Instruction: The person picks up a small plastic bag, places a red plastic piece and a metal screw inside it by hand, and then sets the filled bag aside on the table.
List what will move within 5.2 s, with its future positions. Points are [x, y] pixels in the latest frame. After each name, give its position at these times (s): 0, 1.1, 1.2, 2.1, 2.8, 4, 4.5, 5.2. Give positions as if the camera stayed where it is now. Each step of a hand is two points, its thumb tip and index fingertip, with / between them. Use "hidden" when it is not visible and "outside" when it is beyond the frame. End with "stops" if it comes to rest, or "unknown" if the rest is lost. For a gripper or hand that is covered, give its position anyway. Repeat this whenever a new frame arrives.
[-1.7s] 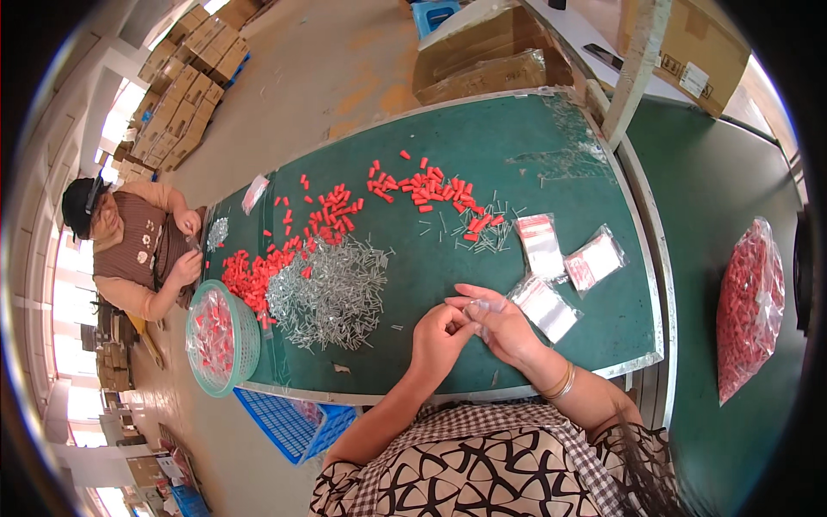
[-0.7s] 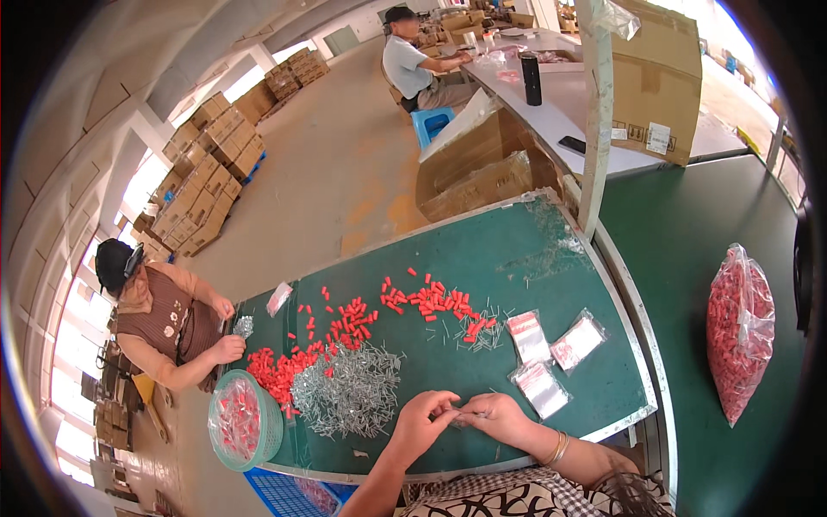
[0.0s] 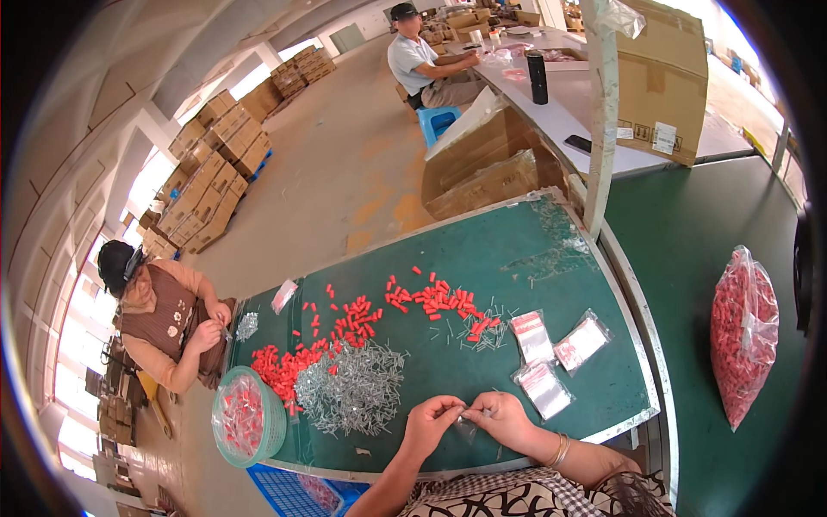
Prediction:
small clear zip bag: [464, 428] [465, 398] [462, 399] [465, 399] [472, 396] [461, 393] [469, 414] [470, 415]
left hand: [459, 409]/[462, 405] [462, 409]/[461, 407] [460, 409]/[461, 409] [457, 408]/[461, 406] [460, 406]/[459, 406] [456, 398]/[450, 381] [462, 412]/[452, 380] [452, 406]/[439, 381]
right hand: [466, 415]/[472, 415] [473, 410]/[473, 408] [472, 409]/[472, 408] [474, 413]/[475, 413] [473, 409]/[482, 410] [467, 417]/[471, 395] [460, 430]/[460, 399] [464, 435]/[464, 403]

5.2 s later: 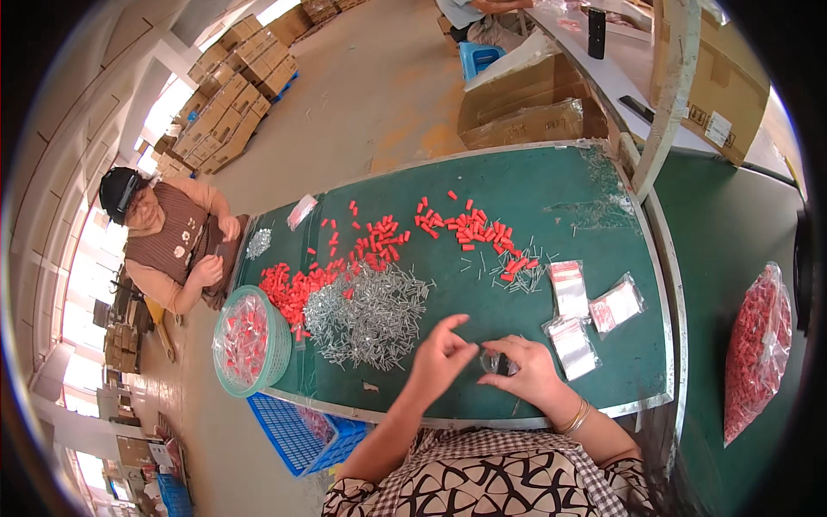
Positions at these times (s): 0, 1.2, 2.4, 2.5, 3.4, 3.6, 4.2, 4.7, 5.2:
small clear zip bag: [492, 362] hidden [488, 361] [487, 362] [492, 361] [494, 360] [504, 348] stops
bunch of folded clear bags: [512, 367] hidden [511, 365] [510, 365] [512, 368] [513, 367] [526, 354] stops
metal screw: hidden hidden [454, 343] [474, 353] hidden hidden hidden hidden hidden
red plastic piece: hidden hidden hidden hidden hidden [496, 254] [487, 316] hidden hidden
red plastic piece: hidden hidden hidden hidden hidden hidden hidden [513, 269] [492, 316]
left hand: [473, 349]/[463, 319] [399, 311]/[395, 308] [451, 345]/[452, 338] [471, 359]/[473, 351] [493, 254]/[498, 244] [490, 256]/[491, 253] [487, 327]/[494, 318] [512, 275]/[509, 264] [488, 312]/[484, 310]

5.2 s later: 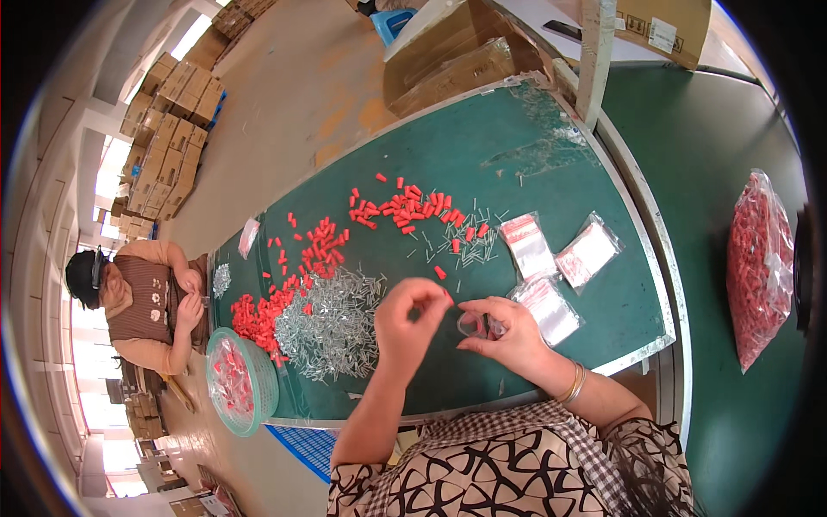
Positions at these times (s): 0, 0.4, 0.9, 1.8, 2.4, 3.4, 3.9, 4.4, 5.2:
small clear zip bag: [472, 324] [471, 326] [462, 335] [457, 331] [408, 349] hidden hidden hidden hidden
small clear zip bag: hidden hidden hidden hidden hidden [469, 326] [465, 361] [473, 349] [455, 349]
bunch of folded clear bags: [498, 327] [494, 334] [497, 326] [500, 324] [511, 315] [494, 314] [500, 317] [507, 321] [494, 328]
red plastic piece: [448, 299] [472, 324] [465, 339] [458, 335] [412, 353] hidden hidden hidden hidden
left hand: [442, 296]/[438, 295] [472, 340]/[466, 331] [449, 336]/[447, 325] [436, 337]/[434, 332] [386, 356]/[384, 352] [461, 330]/[460, 326] [457, 343]/[460, 318] [459, 330]/[458, 327] [449, 330]/[454, 323]
right hand: [461, 347]/[463, 308] [462, 342]/[463, 304] [466, 332]/[465, 329] [471, 329]/[470, 328] [483, 319]/[479, 322] [474, 319]/[460, 298] [464, 343]/[464, 338] [477, 330]/[482, 334] [465, 335]/[464, 341]

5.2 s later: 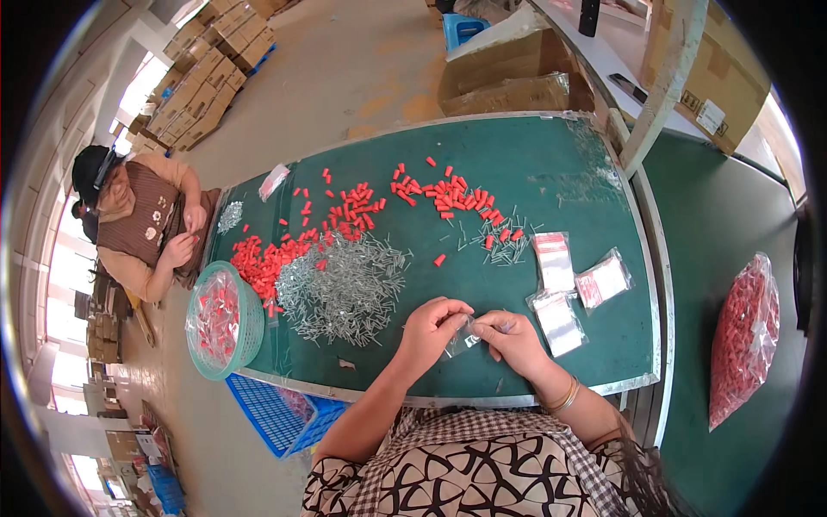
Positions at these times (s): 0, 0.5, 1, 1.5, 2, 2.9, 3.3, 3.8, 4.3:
small clear zip bag: [463, 339] [468, 321] [474, 313] [474, 319] [470, 316] [464, 336] stops
bunch of folded clear bags: [504, 327] [502, 333] [499, 334] [495, 340] [494, 342] stops
left hand: [462, 318]/[467, 314] [466, 323]/[462, 319] [464, 321]/[460, 316] [464, 318]/[463, 312] [457, 321]/[452, 306] [454, 334]/[450, 304] [448, 331]/[445, 307] [377, 303]/[373, 291] [368, 298]/[369, 296]
right hand: [476, 327]/[472, 333] [477, 330]/[479, 328] [480, 326]/[491, 327] [481, 329]/[488, 330] [479, 333]/[486, 329] [458, 363]/[462, 319] stops

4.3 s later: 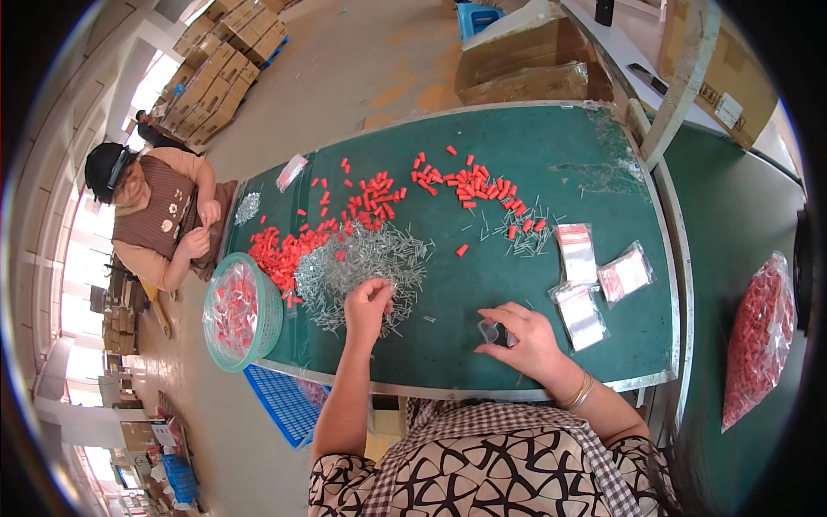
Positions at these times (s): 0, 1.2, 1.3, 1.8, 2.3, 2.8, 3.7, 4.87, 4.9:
small clear zip bag: [490, 331] [489, 330] [488, 327] [496, 333] [499, 328] [501, 327] [506, 318] [505, 311] [505, 311]
bunch of folded clear bags: [512, 339] [511, 338] [511, 337] [523, 338] [530, 335] [526, 338] [526, 325] [519, 327] [519, 326]
metal screw: [386, 286] [479, 324] [468, 329] hidden hidden hidden hidden hidden hidden
left hand: [389, 289]/[390, 286] [477, 330]/[477, 319] [463, 324]/[464, 315] [473, 336]/[478, 313] [480, 329]/[489, 322] [456, 224]/[456, 212] [494, 318]/[505, 303] [500, 324]/[502, 312] [499, 323]/[500, 313]
right hand: [482, 352]/[484, 316] [481, 347]/[485, 311] [480, 349]/[483, 310] [485, 362]/[487, 311] [491, 354]/[497, 302] [488, 355]/[494, 305] [491, 335]/[501, 288] [497, 327]/[506, 283] [496, 328]/[505, 283]

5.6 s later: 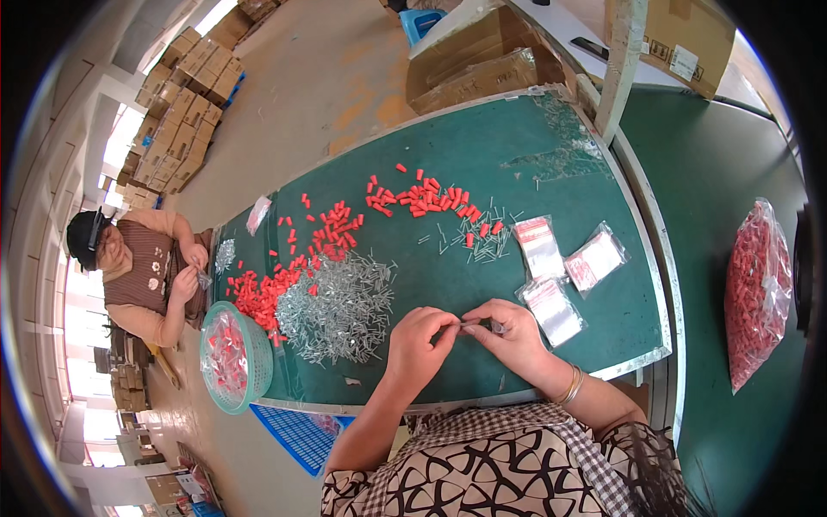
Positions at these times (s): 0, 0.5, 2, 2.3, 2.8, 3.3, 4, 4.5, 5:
small clear zip bag: [463, 326] [470, 336] [463, 332] [326, 321] hidden hidden hidden hidden hidden
small clear zip bag: hidden hidden hidden hidden hidden [495, 335] [465, 325] [437, 335] [441, 383]
bunch of folded clear bags: [499, 327] [503, 324] [506, 319] [501, 318] [486, 336] [499, 316] [487, 310] [478, 333] [468, 358]
red plastic piece: hidden [470, 341] [464, 334] [329, 322] hidden hidden hidden hidden hidden
left hand: [454, 328]/[454, 322] [457, 332]/[457, 325] [448, 335]/[445, 331] [314, 337]/[317, 336] [416, 336]/[419, 328] [491, 323]/[487, 323] [456, 336]/[456, 330] [416, 343]/[419, 337] [428, 368]/[425, 359]
right hand: [470, 328]/[467, 323] [474, 327]/[474, 322] [477, 326]/[478, 327] [489, 306]/[474, 315] [475, 315]/[455, 299] [483, 319]/[472, 289] [479, 306]/[465, 294] [477, 294]/[484, 315] [446, 375]/[444, 363]

